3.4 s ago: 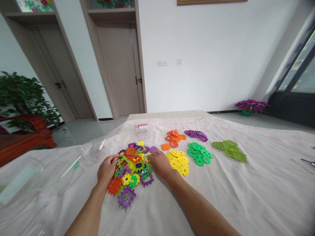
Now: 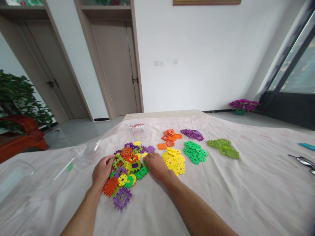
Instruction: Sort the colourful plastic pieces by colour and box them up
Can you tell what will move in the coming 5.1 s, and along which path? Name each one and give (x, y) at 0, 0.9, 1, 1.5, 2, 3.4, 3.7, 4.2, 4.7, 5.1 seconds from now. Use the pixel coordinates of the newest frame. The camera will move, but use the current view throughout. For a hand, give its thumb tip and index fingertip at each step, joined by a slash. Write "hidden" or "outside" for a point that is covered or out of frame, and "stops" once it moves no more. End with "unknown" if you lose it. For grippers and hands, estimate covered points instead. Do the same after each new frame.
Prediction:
orange solid square piece: (162, 146) (162, 146) (162, 146) (162, 146) (162, 146) (160, 145) (157, 141) stops
pile of yellow gear pieces: (173, 161) (173, 161) (173, 161) (173, 161) (173, 161) (173, 161) (173, 161) (167, 160) (168, 152) (167, 156)
right hand: (148, 162)/(146, 163) (180, 141)/(177, 138) (170, 144)/(166, 141) (149, 155)/(148, 149) (152, 154)/(150, 148) (162, 149)/(167, 140) (161, 141)/(165, 136) (162, 181)/(157, 166) (158, 162)/(156, 155) (180, 146)/(179, 147)

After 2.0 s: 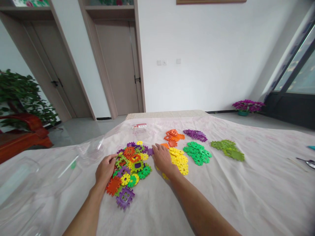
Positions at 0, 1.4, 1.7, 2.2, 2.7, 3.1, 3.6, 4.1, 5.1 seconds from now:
orange solid square piece: (165, 146) (163, 145) (160, 142) stops
pile of yellow gear pieces: (177, 162) (177, 162) (177, 162) (173, 161) (172, 152) (173, 156) stops
pile of green gear pieces: (197, 153) (197, 153) (197, 153) (197, 153) (197, 153) (203, 153) (208, 155) (205, 154) (205, 154)
left hand: (114, 158)/(117, 155) (114, 158)/(117, 156) (115, 158)/(117, 156) (114, 158)/(117, 156) (115, 158)/(117, 156) (115, 158)/(117, 156) (120, 157)/(121, 154) (126, 157)/(126, 153) (117, 160)/(119, 157)
right hand: (154, 154)/(152, 148) (164, 149)/(170, 140) (164, 141)/(168, 137) (165, 182)/(159, 167) (161, 162)/(158, 155) (183, 146)/(181, 148) (186, 146)/(183, 143) (144, 170)/(141, 167) unknown

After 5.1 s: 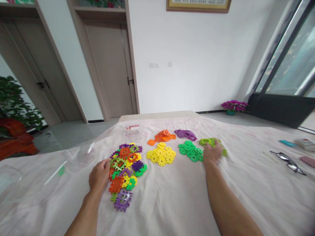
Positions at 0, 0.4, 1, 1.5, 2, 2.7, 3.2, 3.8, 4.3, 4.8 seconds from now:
dark purple solid square piece: (137, 166) (137, 166) (136, 170) (155, 147) (178, 133) stops
green round gear piece: (143, 168) (143, 168) (143, 168) (143, 168) (143, 168) (143, 171) (145, 169) (182, 145) hidden hidden

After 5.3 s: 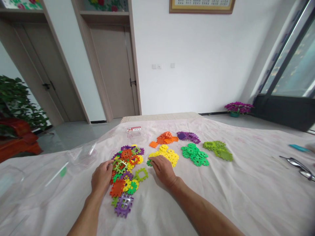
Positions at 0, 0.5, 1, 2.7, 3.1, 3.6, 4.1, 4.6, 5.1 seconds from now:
green round gear piece: (150, 163) (179, 147) hidden hidden hidden hidden hidden hidden hidden
purple square window piece: (124, 205) (124, 205) (124, 205) (124, 205) (125, 204) (140, 174) (139, 174) (161, 143) (189, 138)
right hand: (151, 162)/(149, 161) (182, 146)/(180, 143) (163, 156)/(160, 153) (181, 148)/(178, 143) (150, 178)/(141, 175) (151, 175)/(141, 169) (142, 179)/(140, 174) (167, 147)/(164, 151) (187, 140)/(188, 141)

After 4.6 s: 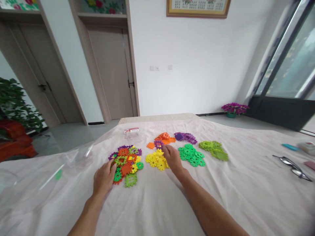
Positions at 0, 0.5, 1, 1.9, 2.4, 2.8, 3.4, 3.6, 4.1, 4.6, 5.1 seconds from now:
purple square window piece: (158, 144) (186, 139) hidden hidden hidden hidden hidden hidden hidden hidden hidden
green round gear piece: (140, 166) (140, 166) (140, 166) (153, 157) (185, 148) hidden hidden hidden hidden hidden hidden
yellow round gear piece: hidden hidden hidden (140, 168) (140, 168) (140, 168) (138, 167) (139, 167) (156, 155) hidden hidden
left hand: (114, 164)/(113, 160) (115, 164)/(114, 160) (115, 164)/(114, 159) (115, 164)/(114, 159) (115, 164)/(114, 160) (115, 164)/(114, 159) (111, 163)/(112, 159) (105, 167)/(107, 159) (106, 165)/(104, 157) (110, 162)/(102, 158) (108, 164)/(107, 166)
right hand: (164, 148)/(161, 151) (183, 140)/(185, 141) (150, 165)/(145, 161) (155, 155)/(152, 153) (188, 145)/(184, 143) (159, 157)/(153, 155) (141, 173)/(138, 173) (143, 172)/(139, 171) (156, 158)/(153, 156) (142, 173)/(137, 163) (139, 172)/(137, 168)

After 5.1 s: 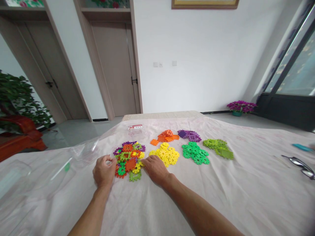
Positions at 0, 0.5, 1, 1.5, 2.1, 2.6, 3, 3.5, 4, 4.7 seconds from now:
yellow round gear piece: (141, 164) (158, 150) hidden hidden hidden hidden hidden hidden hidden hidden
yellow round gear piece: (136, 168) (136, 168) (136, 168) (136, 168) (135, 169) (134, 178) (146, 164) (157, 153) hidden hidden
lime square frame piece: (135, 176) (135, 176) (135, 176) (135, 176) (135, 176) (135, 176) (135, 176) (135, 176) (169, 157) (198, 140)
left hand: (113, 159)/(112, 161) (108, 164)/(112, 159) (109, 164)/(114, 161) (112, 163)/(115, 159) stops
right hand: (143, 168)/(141, 163) (160, 152)/(156, 148) (142, 169)/(138, 165) (141, 174)/(137, 173) (139, 178)/(132, 173) (136, 181)/(133, 180) (148, 163)/(144, 162) (158, 155)/(154, 154) unknown

